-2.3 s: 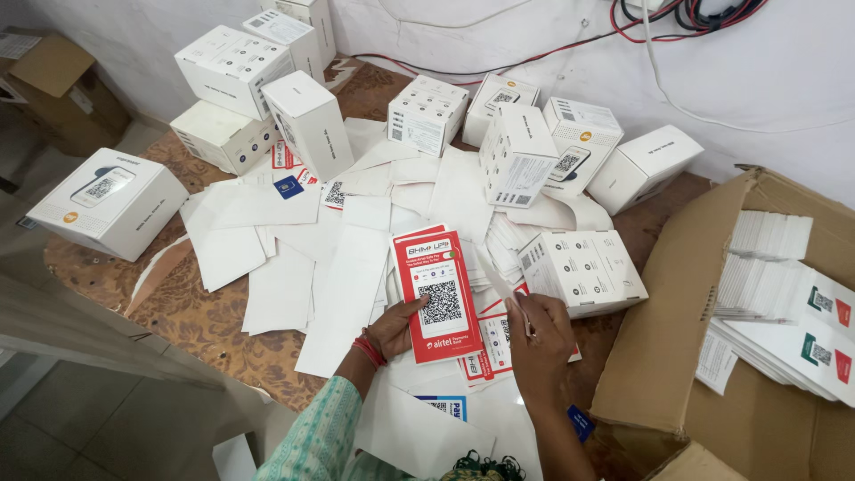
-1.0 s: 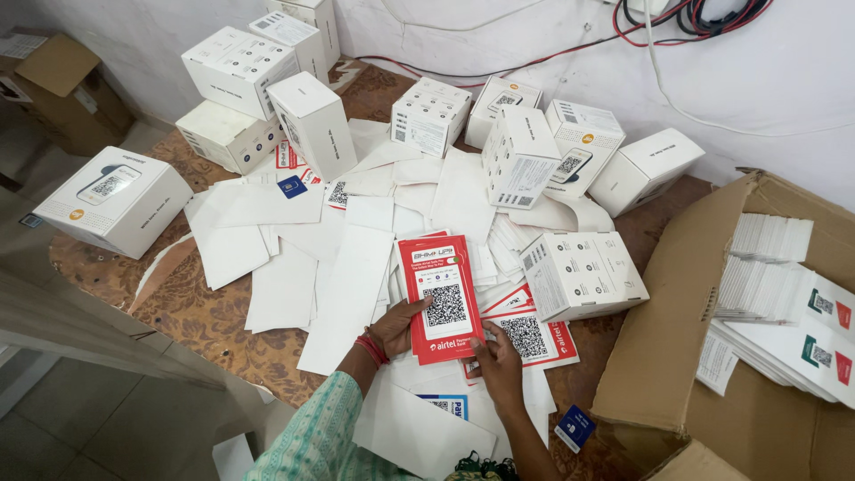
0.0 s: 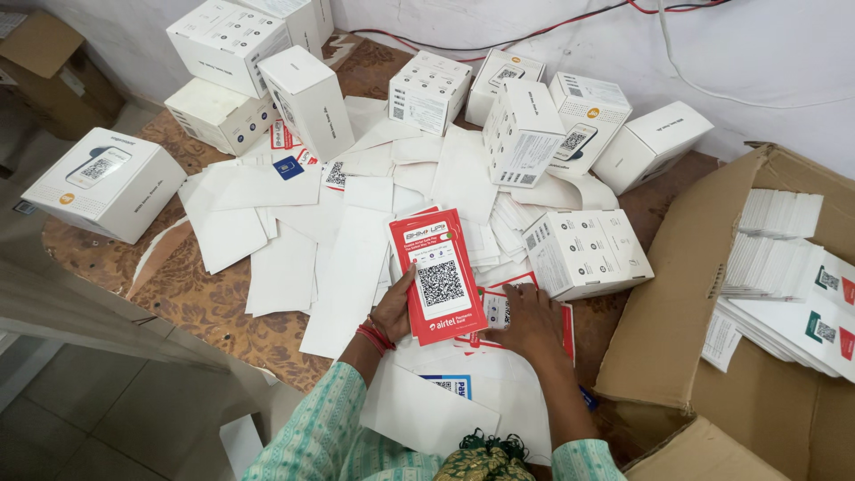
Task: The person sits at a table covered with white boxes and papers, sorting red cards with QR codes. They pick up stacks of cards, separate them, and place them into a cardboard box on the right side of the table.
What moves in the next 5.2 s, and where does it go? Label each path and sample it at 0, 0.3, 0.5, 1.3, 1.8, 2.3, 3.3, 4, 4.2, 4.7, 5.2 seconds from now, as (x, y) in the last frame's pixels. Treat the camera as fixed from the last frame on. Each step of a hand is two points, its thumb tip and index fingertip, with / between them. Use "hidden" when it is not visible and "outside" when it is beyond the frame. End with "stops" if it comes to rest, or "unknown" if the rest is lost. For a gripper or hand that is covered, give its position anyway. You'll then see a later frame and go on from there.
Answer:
red Airtel QR card: (508, 313) (504, 314) (506, 323) (527, 305) (440, 290) (438, 283) (434, 282) hidden hidden hidden hidden
red Airtel QR card: hidden hidden hidden (494, 324) (494, 324) (491, 311) (479, 257) (409, 258) (410, 257) (414, 249) (404, 253)
left hand: (413, 264)/(435, 267) (412, 264)/(433, 266) (413, 262)/(434, 264) (424, 268)/(441, 267) stops
right hand: (482, 338)/(509, 287) (485, 325)/(517, 287) (502, 352)/(516, 298) (554, 293)/(556, 287) (455, 277)/(477, 254) (496, 305)/(515, 280) (532, 271)/(539, 258) (462, 282)/(466, 269) (475, 279)/(475, 263) (486, 327)/(506, 269) (500, 306)/(514, 288)

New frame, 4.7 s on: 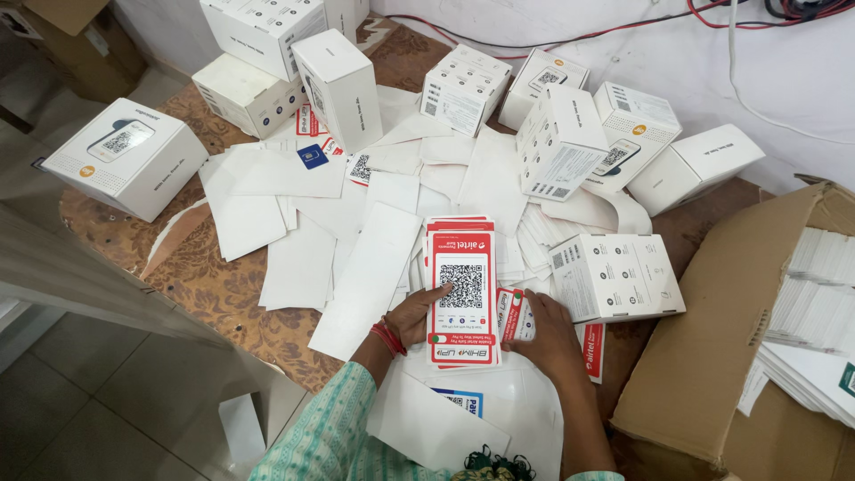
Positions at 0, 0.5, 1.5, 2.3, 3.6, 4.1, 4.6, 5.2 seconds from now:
stack of red Airtel QR cards: (462, 291) (459, 292) (466, 306) (515, 307) (447, 255) (457, 216) stops
red Airtel QR card: (541, 329) (537, 348) (457, 309) hidden hidden hidden hidden hidden
blue Paytm QR card: (460, 402) (460, 402) (460, 402) (460, 402) (459, 382) (468, 313) stops
left hand: (452, 286)/(463, 288) (451, 287)/(465, 287) (458, 307)/(469, 299) (488, 326)/(488, 310) (457, 281)/(461, 279) (468, 243)/(468, 243) (463, 247)/(460, 246) (462, 245)/(458, 245)
right hand: (503, 351)/(530, 291) (520, 331)/(537, 313) (491, 279)/(517, 255) (519, 316)/(515, 305) (467, 364)/(496, 308) (488, 296)/(505, 297) (569, 233)/(594, 216) (548, 272)/(570, 262)

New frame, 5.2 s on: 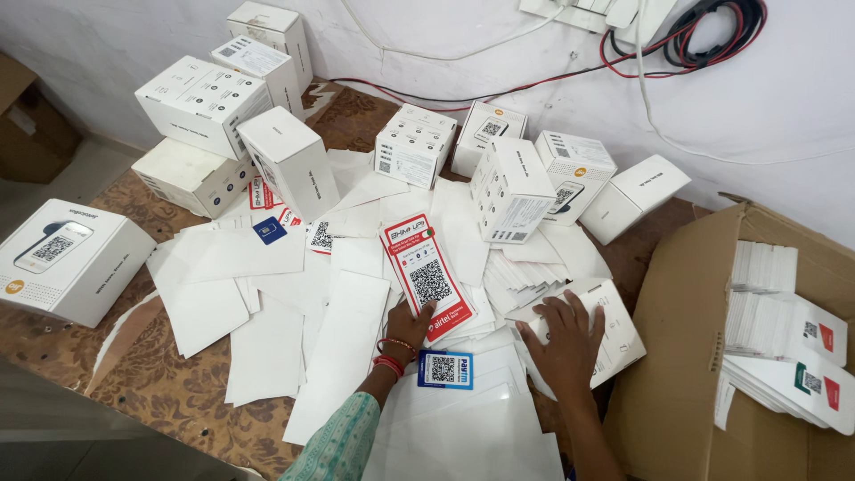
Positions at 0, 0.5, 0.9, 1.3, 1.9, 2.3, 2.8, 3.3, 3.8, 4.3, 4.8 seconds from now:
stack of red Airtel QR cards: (426, 278) (424, 279) (422, 277) (420, 279) (422, 280) (422, 279) (430, 281) (428, 289) (434, 293) stops
red Airtel QR card: hidden (579, 256) (544, 244) (547, 243) (544, 250) (558, 266) (447, 273) (425, 288) (428, 290) stops
red Airtel QR card: hidden hidden hidden hidden hidden hidden (552, 245) (552, 245) (554, 242) (545, 249) (536, 227)
right hand: (519, 325)/(539, 312) (525, 289)/(542, 309) (551, 270)/(581, 236) (563, 273)/(578, 243) (573, 254)/(574, 241) (564, 244)/(564, 232) (487, 309)/(494, 300) (476, 295)/(488, 276) (500, 257)/(521, 249) (511, 269)/(514, 268) (565, 233)/(566, 232)

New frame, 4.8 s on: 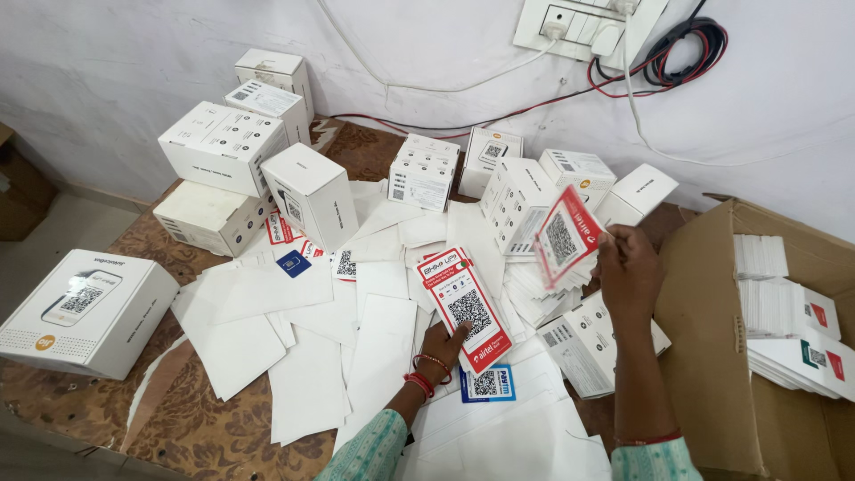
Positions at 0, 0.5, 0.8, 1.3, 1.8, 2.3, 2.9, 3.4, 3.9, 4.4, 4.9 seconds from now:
stack of red Airtel QR cards: (465, 310) (459, 313) (463, 309) (461, 308) (462, 308) (461, 309) (463, 309) (433, 287) (426, 298) stops
red Airtel QR card: (568, 235) (495, 299) (464, 309) (460, 308) (462, 308) (459, 310) (461, 310) (429, 285) (424, 298) (424, 299) hidden
white Jio soundbox carton: (518, 204) (518, 204) (518, 204) (518, 204) (515, 200) (514, 207) (578, 254) (560, 249) stops
red Airtel QR card: hidden hidden hidden hidden hidden hidden (478, 240) (478, 242) (474, 244) (454, 230) (414, 280)
left hand: (469, 324)/(468, 329) (461, 313)/(463, 329) (467, 319)/(466, 323) (466, 317)/(466, 325) (468, 318)/(468, 330) (467, 319)/(467, 328) (468, 321)/(468, 325) (441, 302)/(441, 312) (433, 310)/(433, 310) (434, 309)/(435, 311) (422, 308)/(425, 310)
right hand: (601, 238)/(600, 237) (508, 354)/(533, 336) (482, 363)/(506, 339) (532, 265)/(568, 237) (503, 224)/(550, 196) (511, 251)/(538, 216) (605, 298)/(613, 275) (484, 287)/(497, 265) (465, 296)/(485, 269) (466, 294)/(472, 266) (462, 324)/(457, 313)

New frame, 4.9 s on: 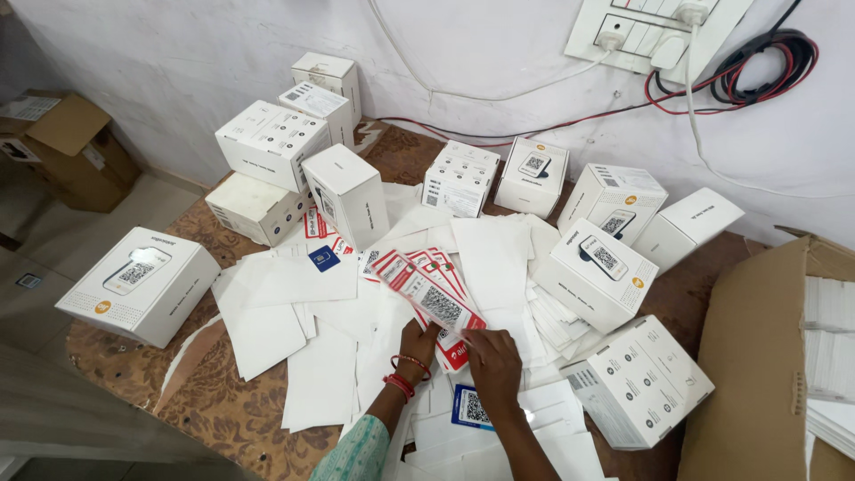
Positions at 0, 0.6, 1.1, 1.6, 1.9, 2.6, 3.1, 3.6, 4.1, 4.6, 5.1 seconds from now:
stack of red Airtel QR cards: (441, 305) (439, 302) (437, 299) (427, 295) (429, 301) (420, 296) (419, 295) (425, 306) (412, 302) (466, 327) (462, 347)
red Airtel QR card: (427, 294) (451, 303) (441, 301) (432, 303) (432, 305) (426, 297) (424, 296) (430, 309) hidden hidden hidden
left hand: (438, 321)/(442, 322) (428, 307)/(431, 333) (437, 315)/(437, 327) (428, 308)/(435, 307) (423, 301)/(437, 312) (412, 310)/(420, 302) (410, 307)/(420, 299) (416, 320)/(426, 310) (421, 321)/(429, 312) (430, 349)/(434, 337) (428, 358)/(416, 320)
right hand: (472, 344)/(468, 332) (459, 357)/(466, 343) (454, 363)/(459, 343) (445, 359)/(435, 345) (419, 349)/(432, 353) (481, 288)/(517, 278) (478, 309)/(506, 286) (505, 323)/(516, 324) (414, 340)/(423, 327) (458, 346)/(477, 326) (428, 360)/(441, 340)

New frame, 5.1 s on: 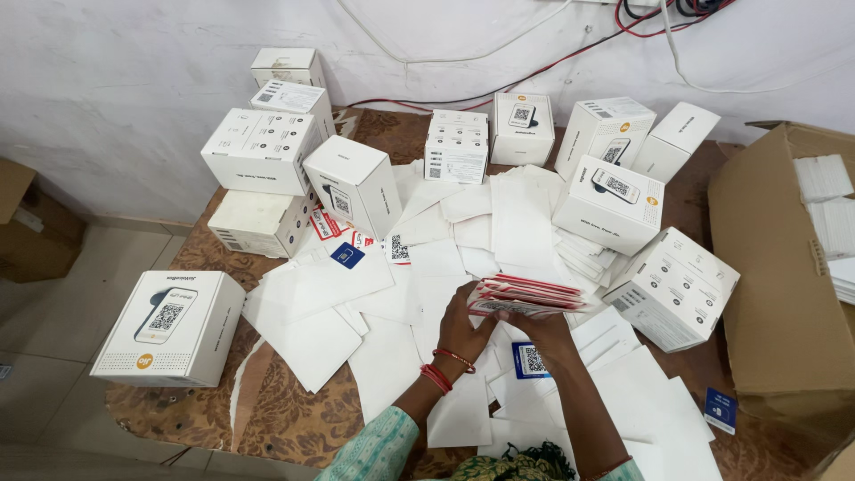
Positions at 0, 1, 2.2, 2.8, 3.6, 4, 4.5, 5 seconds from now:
stack of red Airtel QR cards: (529, 295) (525, 297) outside outside (844, 342) (832, 343) (849, 318) (817, 311)
left hand: (498, 314)/(476, 283) (473, 300)/(473, 294) outside (812, 303)/(820, 274) (848, 313)/(820, 305) (769, 311)/(764, 304) (800, 290)/(802, 277) (803, 287)/(813, 267)
right hand: (502, 315)/(506, 295) (499, 312)/(503, 305) outside outside outside outside outside outside

